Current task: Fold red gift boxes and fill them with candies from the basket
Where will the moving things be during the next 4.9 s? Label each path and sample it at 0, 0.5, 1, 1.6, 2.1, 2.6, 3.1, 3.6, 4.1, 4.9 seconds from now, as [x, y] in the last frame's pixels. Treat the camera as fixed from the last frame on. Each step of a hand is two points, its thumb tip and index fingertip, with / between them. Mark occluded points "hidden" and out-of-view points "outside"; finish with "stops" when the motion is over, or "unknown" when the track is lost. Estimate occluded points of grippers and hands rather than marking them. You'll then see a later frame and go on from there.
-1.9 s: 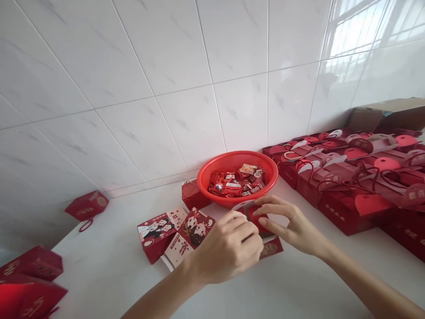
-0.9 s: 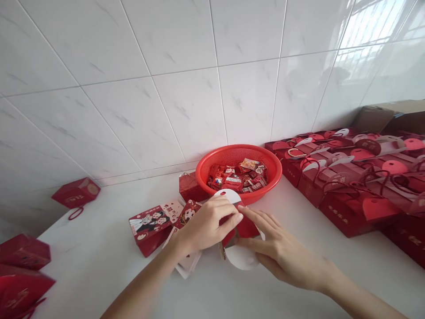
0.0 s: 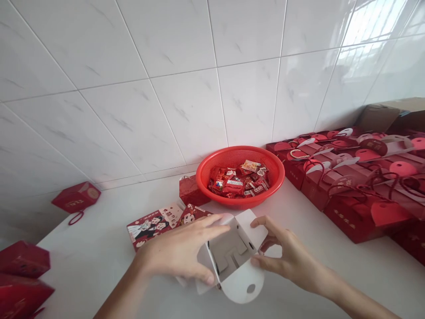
red gift box with gold emblem and rope handles: [234, 255] [240, 237] stops
handful of wrapped candies: hidden hidden hidden [238, 166] [236, 160] [245, 167] [243, 173] [243, 170] [241, 170] [252, 168]
left hand: [208, 279]/[231, 226] [218, 212]/[224, 200] [229, 201]/[228, 182] [230, 173]/[229, 156] [231, 166]/[227, 150] [220, 185]/[222, 185] [224, 187]/[228, 183] [229, 174]/[232, 159] [232, 172]/[234, 166] [220, 199]/[226, 189]
right hand: [253, 255]/[252, 230] [267, 202]/[264, 197] [239, 166]/[238, 163] [241, 169]/[240, 163] [241, 171]/[237, 159] [242, 170]/[241, 164] [241, 172]/[239, 169] [239, 172]/[238, 167] [239, 166]/[245, 171] [247, 158]/[253, 163]

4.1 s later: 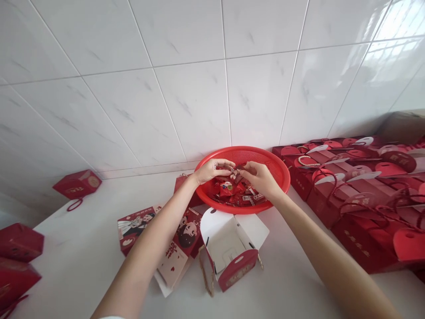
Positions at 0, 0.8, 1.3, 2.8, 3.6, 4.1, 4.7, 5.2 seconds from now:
handful of wrapped candies: [242, 174] [254, 172] [254, 174] [256, 171] [258, 175] [259, 171] [264, 166] [268, 167]
left hand: [232, 175]/[235, 168] [217, 202]/[224, 192] [230, 179]/[229, 174] [240, 178]/[236, 181] [249, 205]/[252, 195] [249, 196]/[252, 192] [246, 172]/[254, 174] [254, 184]/[255, 186]
right hand: [240, 170]/[246, 175] [249, 162]/[256, 167] [249, 165]/[250, 168] [254, 161]/[252, 161] [255, 161]/[255, 161] [256, 160]/[256, 161] [263, 157]/[264, 158] [270, 156]/[273, 158]

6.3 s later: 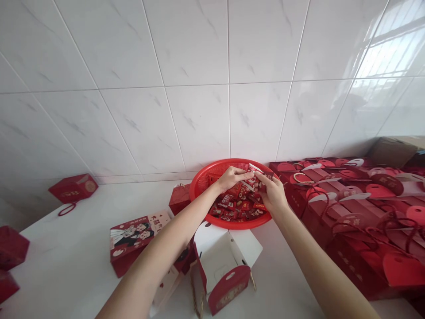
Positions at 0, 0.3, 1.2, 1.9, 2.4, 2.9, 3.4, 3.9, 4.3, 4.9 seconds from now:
handful of wrapped candies: [254, 178] [253, 178] [254, 183] [260, 182] [261, 183] [261, 182] [260, 183] [258, 185] [256, 186] [208, 276]
red candy packet: hidden hidden hidden hidden [244, 194] [241, 180] [233, 192] [225, 226] [214, 272] hidden
left hand: [257, 176]/[254, 181] [254, 173]/[253, 177] [251, 169]/[251, 176] [242, 217]/[252, 212] [246, 207]/[248, 204] [252, 181]/[256, 181] [238, 191]/[243, 188] [232, 224]/[240, 225] [231, 220]/[239, 224] [203, 243]/[205, 241]
right hand: [254, 172]/[260, 175] [253, 173]/[260, 176] [256, 171]/[255, 173] [261, 172]/[259, 170] [260, 170]/[261, 171] [262, 172]/[262, 171] [262, 174]/[258, 169] [258, 175]/[253, 172] [254, 176]/[249, 173] [217, 236]/[216, 249]

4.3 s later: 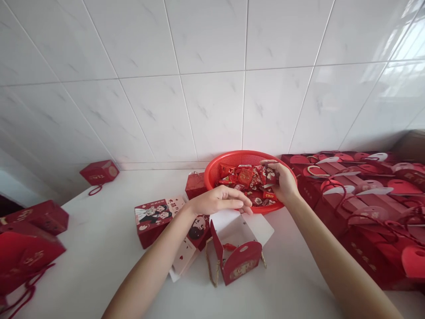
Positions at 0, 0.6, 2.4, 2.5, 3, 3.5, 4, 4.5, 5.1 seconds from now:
red gift box with gold emblem and rope handles: [238, 248] [236, 255] [233, 269] [233, 269] [236, 274] [236, 273] [236, 278] [244, 271] [247, 267]
handful of wrapped candies: [270, 175] [226, 250] hidden hidden hidden hidden hidden hidden hidden
left hand: [246, 205]/[252, 209] [219, 223]/[220, 223] [217, 253]/[214, 242] [219, 253]/[216, 248] [240, 271]/[223, 269] [239, 268]/[231, 264] [236, 285]/[238, 263] [223, 283]/[249, 231] [230, 235]/[249, 203]
right hand: [268, 165]/[263, 163] [233, 217]/[233, 228] outside/[257, 291] [248, 304]/[257, 287] [243, 270]/[258, 261] [237, 262]/[248, 253] [245, 264]/[252, 263] [244, 247]/[247, 257] [244, 241]/[249, 248]

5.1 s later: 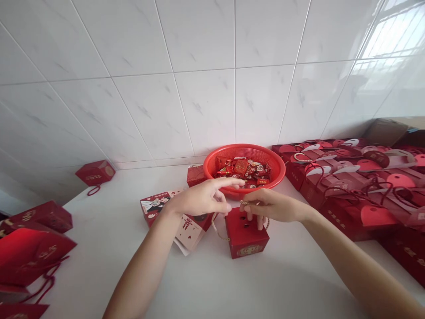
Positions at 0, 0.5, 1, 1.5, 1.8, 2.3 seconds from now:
red gift box with gold emblem and rope handles: [246, 234] [250, 226] [256, 220] [257, 225] [256, 225] [279, 223]
left hand: [231, 208]/[245, 184] [250, 207]/[258, 178] [257, 209]/[253, 181] [254, 215]/[249, 213] [258, 220]/[251, 209] [245, 183]/[243, 185]
right hand: [243, 212]/[247, 218] [241, 206]/[247, 206] [255, 197]/[263, 201] [256, 201]/[263, 203] [251, 204]/[258, 200] [273, 186]/[285, 187]

